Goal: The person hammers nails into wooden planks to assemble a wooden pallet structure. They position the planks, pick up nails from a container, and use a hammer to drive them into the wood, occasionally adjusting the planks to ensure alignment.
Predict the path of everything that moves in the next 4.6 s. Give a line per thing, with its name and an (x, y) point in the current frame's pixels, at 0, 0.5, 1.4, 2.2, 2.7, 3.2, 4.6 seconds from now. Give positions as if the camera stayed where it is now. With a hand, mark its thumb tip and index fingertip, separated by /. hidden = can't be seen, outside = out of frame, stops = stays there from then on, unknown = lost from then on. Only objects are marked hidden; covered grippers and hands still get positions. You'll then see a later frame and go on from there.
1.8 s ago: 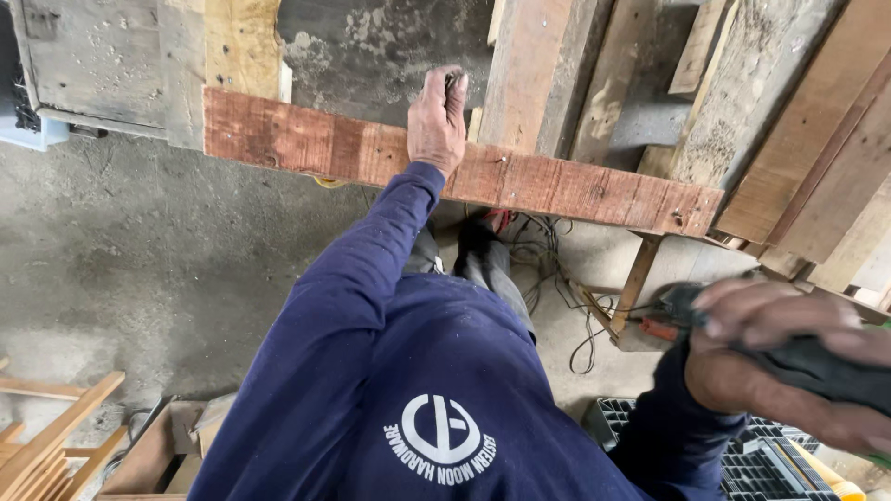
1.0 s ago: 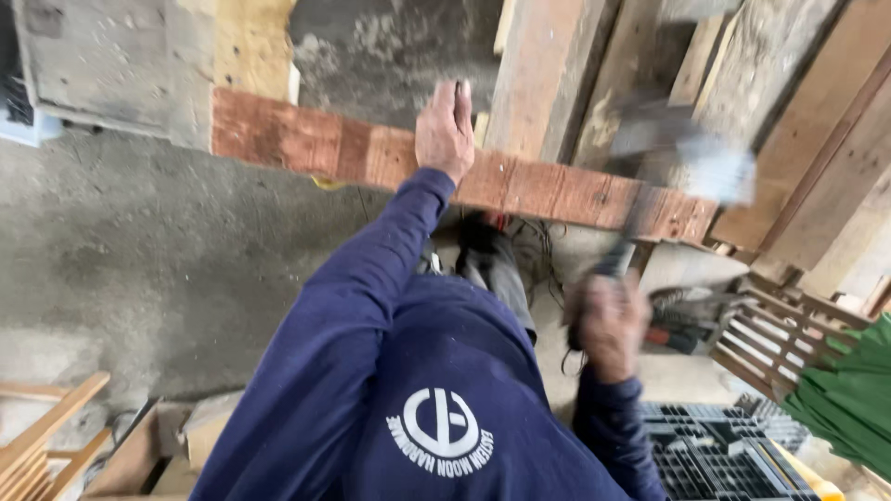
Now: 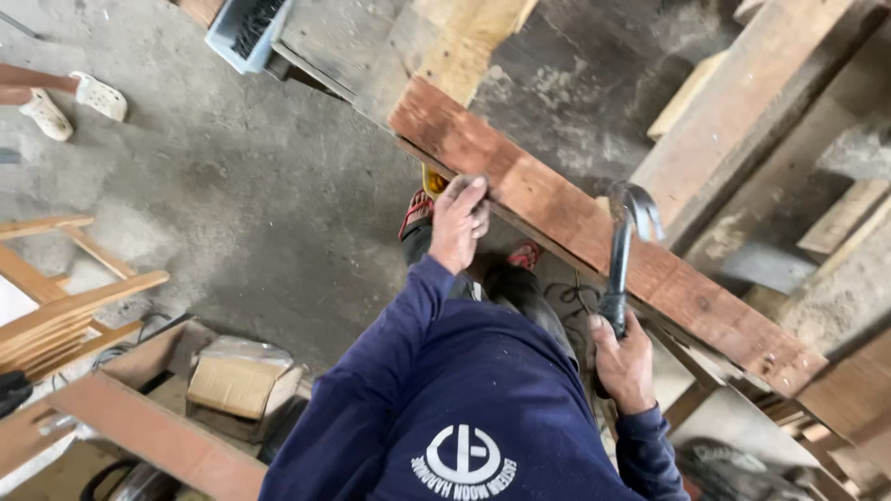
claw hammer with black handle: (620, 262) (484, 201) (459, 120) (471, 147) (472, 145) (474, 162) (456, 190)
small bunch of dark nails: (479, 203) (404, 79) (415, 89) (372, 70) (369, 70) (376, 73) (400, 104)
left hand: (478, 184)/(483, 187) (411, 79)/(409, 73) (415, 82)/(416, 88) (373, 58)/(379, 68) (366, 58)/(378, 70) (372, 62)/(387, 75) (406, 74)/(407, 82)
right hand: (594, 323)/(602, 320) (459, 245)/(464, 256) (442, 189)/(452, 194) (471, 194)/(491, 208) (485, 187)/(502, 189) (467, 205)/(488, 211) (419, 233)/(422, 241)

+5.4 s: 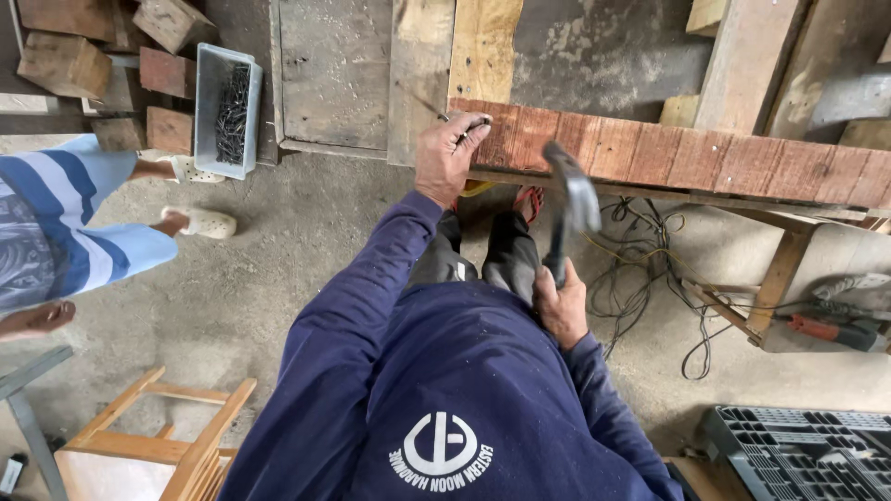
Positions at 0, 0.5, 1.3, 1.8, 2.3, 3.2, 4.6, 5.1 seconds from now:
claw hammer with black handle: (564, 216) (530, 197) (839, 336) (888, 246) outside (543, 187) (778, 206) (766, 222)
wooden pallet frame with reddish end plank: (682, 159) (682, 159) (682, 159) (682, 159) (682, 159) (682, 159) (698, 159) (698, 182)
small bunch of dark nails: (472, 128) (477, 137) (416, 79) (418, 83) (418, 81) (438, 80) hidden hidden
left hand: (487, 127)/(484, 118) (489, 137)/(486, 125) (426, 70)/(415, 78) (428, 75)/(417, 83) (427, 73)/(411, 78) (449, 70)/(440, 74) (619, 104)/(585, 108) (618, 132)/(594, 130)
right hand: (539, 263)/(541, 265) (525, 254)/(531, 266) (730, 300)/(687, 251) (646, 266)/(633, 241) (652, 273)/(638, 253) (542, 246)/(541, 258) (751, 244)/(741, 253) (744, 265)/(734, 275)

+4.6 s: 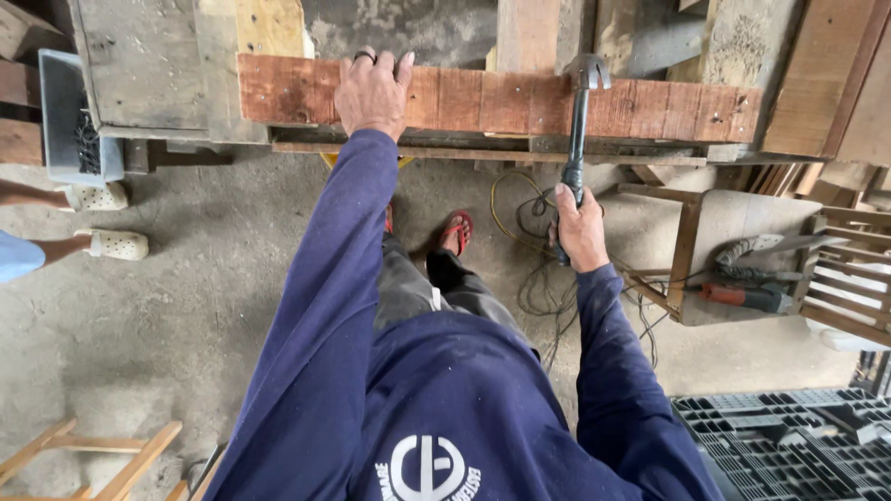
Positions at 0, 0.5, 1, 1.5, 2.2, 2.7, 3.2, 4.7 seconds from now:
claw hammer with black handle: (578, 139) (572, 156) (571, 159) (571, 153) (570, 155) (565, 164) (559, 146) outside
wooden pallet frame with reddish end plank: (501, 103) (496, 122) (509, 119) (506, 114) (509, 113) (508, 98) (515, 69) outside
small bunch of dark nails: hidden hidden hidden hidden (369, 81) (373, 84) (371, 29) outside
left hand: (409, 52)/(388, 64) (406, 77)/(390, 79) (376, 92)/(362, 69) (372, 83)/(366, 68) (372, 81)/(365, 65) (376, 72)/(369, 55) (382, 22)/(387, 25) outside
right hand: (561, 179)/(562, 193) (560, 202)/(560, 217) (544, 195)/(546, 206) (544, 196)/(545, 203) (541, 198)/(545, 202) (555, 207)/(569, 206) (575, 190)/(589, 183) (823, 22)/(823, 19)

